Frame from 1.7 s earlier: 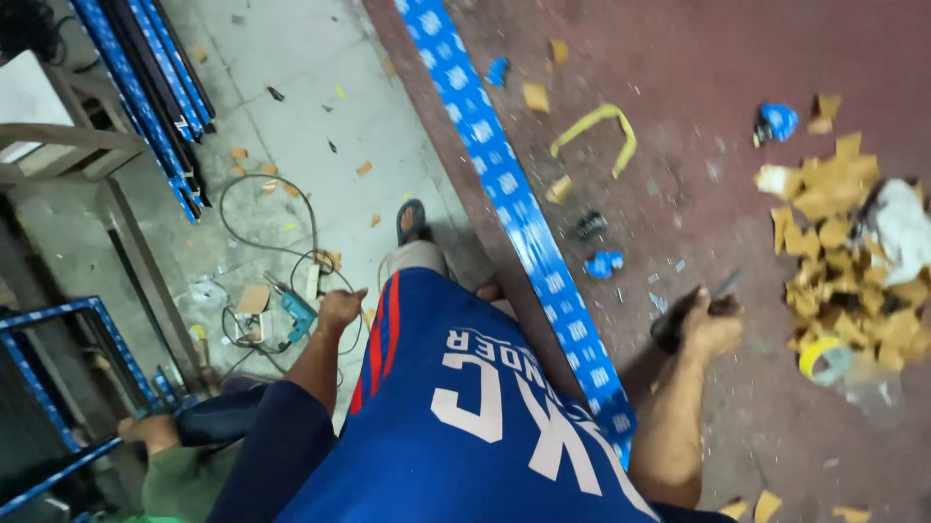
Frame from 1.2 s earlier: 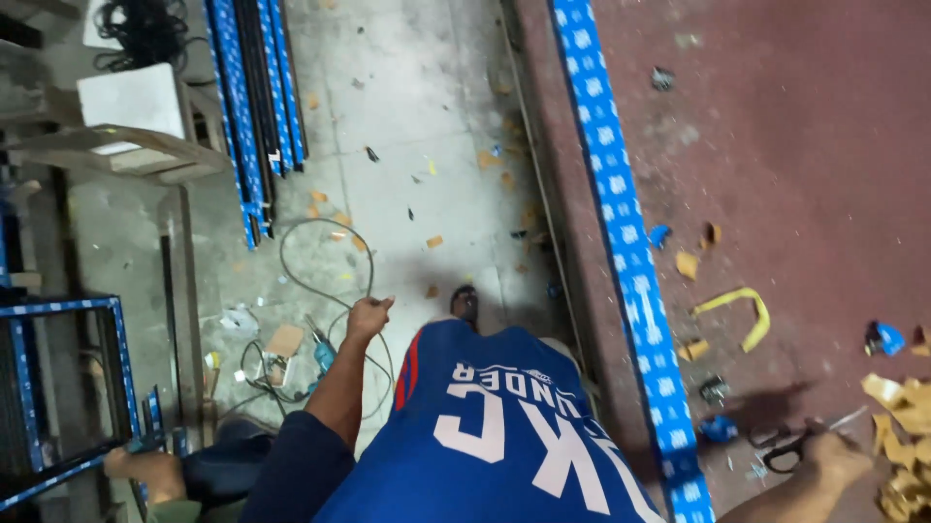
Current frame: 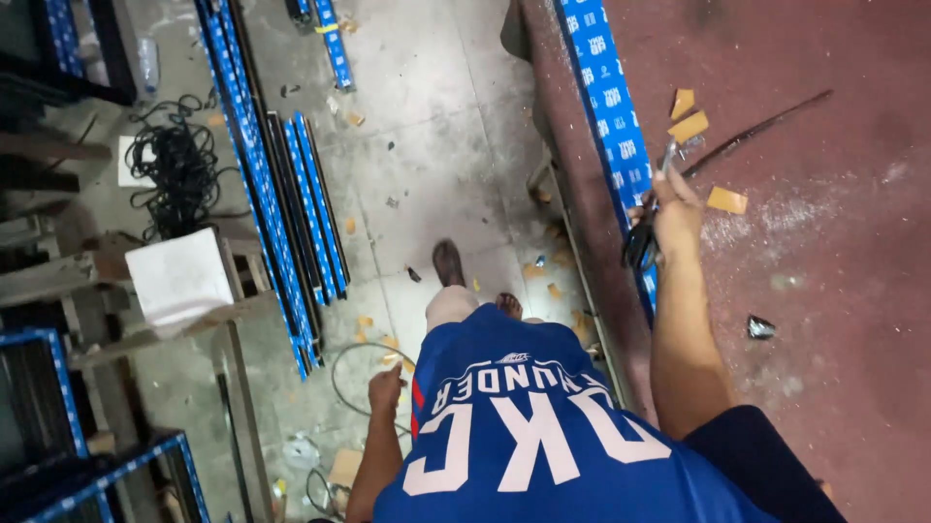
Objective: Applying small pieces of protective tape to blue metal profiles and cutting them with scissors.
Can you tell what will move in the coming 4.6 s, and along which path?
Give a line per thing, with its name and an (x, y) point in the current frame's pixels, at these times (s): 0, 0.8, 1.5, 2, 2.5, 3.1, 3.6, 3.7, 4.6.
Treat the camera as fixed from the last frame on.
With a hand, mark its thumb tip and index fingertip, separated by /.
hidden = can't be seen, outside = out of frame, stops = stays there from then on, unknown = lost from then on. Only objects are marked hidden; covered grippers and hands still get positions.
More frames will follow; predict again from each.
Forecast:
black-handled scissors: (650, 215) (576, 9) outside outside outside outside outside outside outside
long metal profile with blue film: (640, 218) (640, 218) (615, 82) (614, 54) (597, 32) (592, 44) (594, 48) (591, 48) (601, 84)
left hand: (404, 364)/(402, 379) outside outside outside outside outside outside outside outside
right hand: (656, 179)/(660, 169) outside outside outside outside outside outside outside outside

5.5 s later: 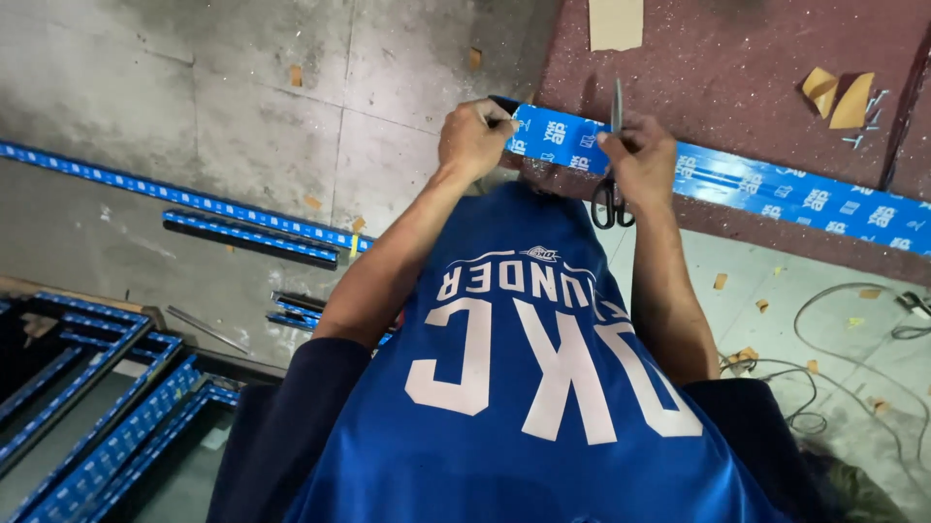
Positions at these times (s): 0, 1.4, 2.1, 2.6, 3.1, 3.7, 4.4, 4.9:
black-handled scissors: (612, 164) (537, 209) (514, 173) (514, 167) (675, 108) (726, 32) stops
long metal profile with blue film: (735, 180) (679, 176) (663, 176) (665, 175) (596, 174) stops
scrap of blue protective film: hidden hidden hidden (505, 120) (448, 86) (652, 98) (670, 55) (670, 55)
tape piece with tan backing: hidden hidden hidden hidden hidden hidden (543, 151) (518, 188)
left hand: (511, 126)/(513, 122) (511, 121)/(497, 131) (508, 122)/(497, 131) (503, 125)/(492, 135) (435, 104)/(440, 93) (619, 118)/(610, 105) (479, 98)/(529, 76) (504, 129)/(536, 131)
right hand: (604, 133)/(618, 121) (517, 246)/(559, 216) (501, 205)/(527, 185) (500, 202)/(525, 179) (657, 124)/(673, 129) (652, 74)/(656, 58) (693, 34)/(698, 31) (536, 124)/(532, 118)

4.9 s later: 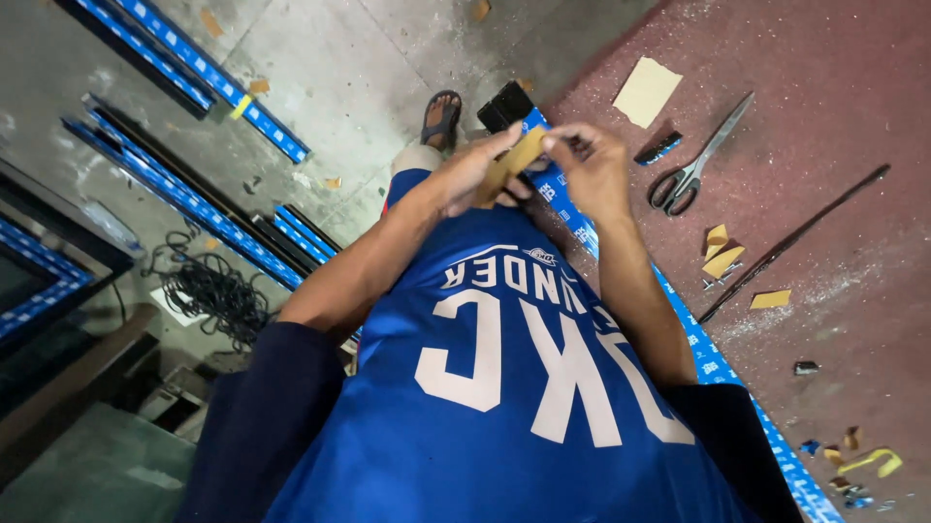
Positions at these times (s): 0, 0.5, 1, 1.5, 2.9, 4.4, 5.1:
tape piece with tan backing: (519, 154) (506, 111) (500, 110) (501, 111) (512, 119) (519, 134) (517, 135)
left hand: (518, 125)/(535, 141) (478, 130)/(469, 110) (481, 125)/(477, 113) (482, 126)/(478, 115) (523, 143)/(505, 106) (532, 150)/(524, 119) (530, 152)/(523, 122)
right hand: (546, 141)/(547, 133) (530, 102)/(531, 94) (521, 100)/(523, 93) (522, 101)/(522, 94) (524, 117)/(529, 111) (542, 134)/(556, 126) (540, 136)/(561, 134)

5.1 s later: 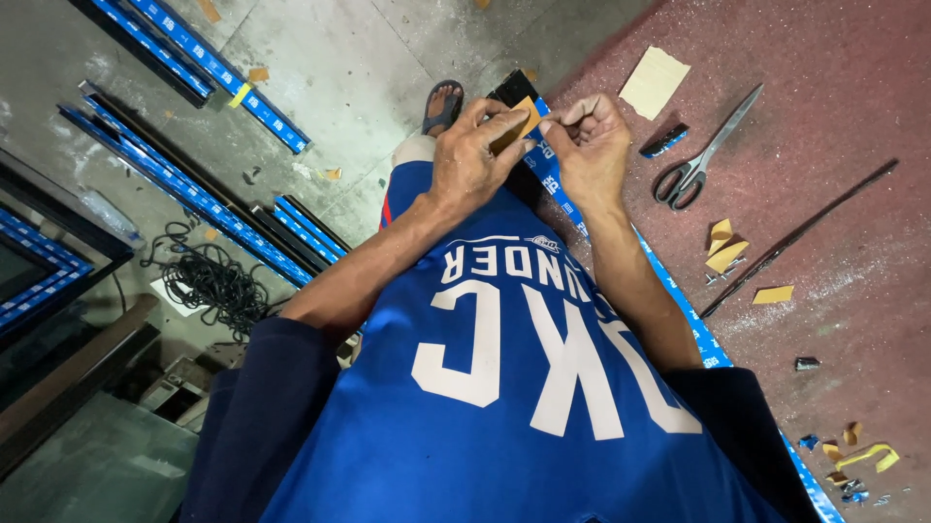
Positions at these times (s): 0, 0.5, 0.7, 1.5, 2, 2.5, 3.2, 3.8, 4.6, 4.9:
tape piece with tan backing: (518, 122) (527, 129) (527, 129) (523, 129) (470, 86) (516, 122) (521, 118) (512, 99) stops
tan tape backing paper: hidden hidden hidden (539, 139) (644, 118) (674, 98) stops
left hand: (531, 140)/(524, 109) (538, 142)/(537, 120) (536, 135)/(537, 122) (518, 128)/(522, 127) (449, 100)/(450, 93) (510, 133)/(507, 135) (505, 145)/(486, 95) (503, 126)/(478, 84) (503, 126)/(481, 101) (501, 126)/(481, 100)
right hand: (542, 123)/(564, 122) (548, 128)/(579, 125) (544, 130)/(576, 126) (544, 133)/(569, 121) (657, 133)/(673, 114) (535, 120)/(549, 117) (554, 111)/(559, 90) (541, 83)/(550, 72) (533, 77)/(542, 68) (533, 77)/(542, 69)

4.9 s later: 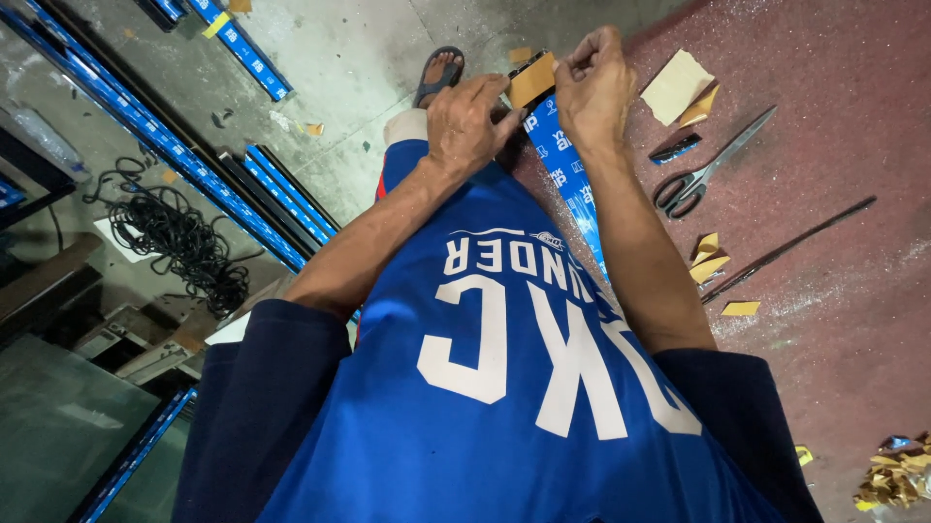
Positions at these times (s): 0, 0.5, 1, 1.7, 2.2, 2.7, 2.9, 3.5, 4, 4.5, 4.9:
long metal profile with blue film: (594, 244) (594, 244) (594, 244) (594, 244) (594, 244) (594, 244) (594, 244) (594, 244) (711, 361) (708, 350) (704, 349)
tape piece with tan backing: (531, 80) (529, 82) (528, 83) (529, 83) (529, 85) (527, 83) (526, 85) (529, 86) (534, 87) (534, 84) (549, 88)
left hand: (521, 110)/(506, 79) (522, 111)/(503, 81) (521, 113)/(503, 82) (519, 115)/(503, 84) (517, 113)/(504, 84) (520, 101)/(498, 96) (521, 101)/(497, 110) (515, 79)/(489, 111) (530, 101)/(518, 104) (530, 95)/(508, 107) (538, 94)/(508, 108)
right hand: (563, 63)/(576, 56) (561, 64)/(574, 60) (561, 67)/(573, 62) (561, 66)/(572, 63) (559, 68)/(574, 66) (549, 75)/(567, 65) (536, 83)/(552, 64) (540, 62)/(548, 61) (584, 102)/(601, 74) (601, 284)/(656, 263) (632, 296)/(650, 271)

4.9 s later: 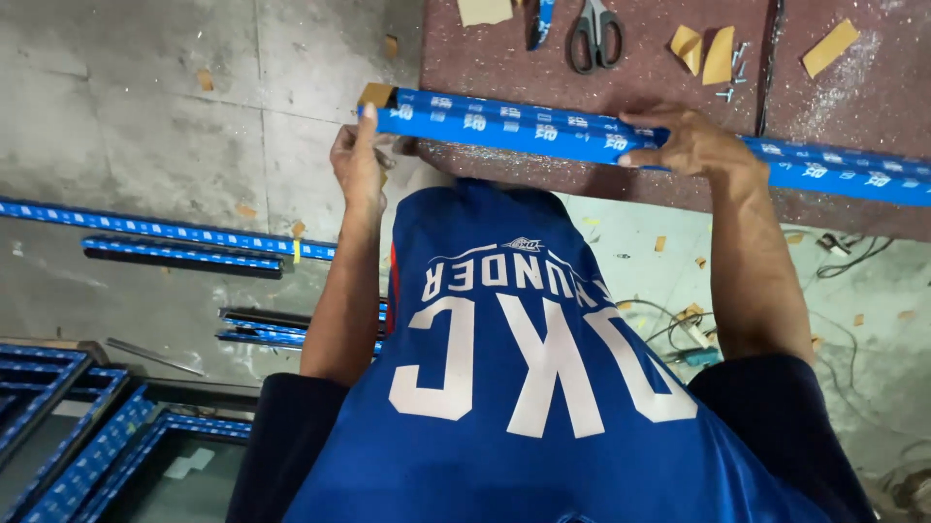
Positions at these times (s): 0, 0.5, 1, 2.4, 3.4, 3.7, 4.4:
long metal profile with blue film: (662, 147) (621, 152) (613, 159) (671, 147) (582, 181) (579, 182) (455, 204)
left hand: (369, 109)/(370, 138) (392, 115)/(370, 80) (378, 101)/(375, 110) (442, 117)/(445, 110) (350, 156)/(340, 141) (372, 151)/(361, 128) (256, 141)/(315, 111)
right hand: (624, 161)/(626, 124) (602, 159)/(627, 111) (599, 131)/(618, 114) (530, 118)/(541, 88) (421, 120)/(434, 114) (435, 103)/(437, 94) (362, 163)/(332, 126)

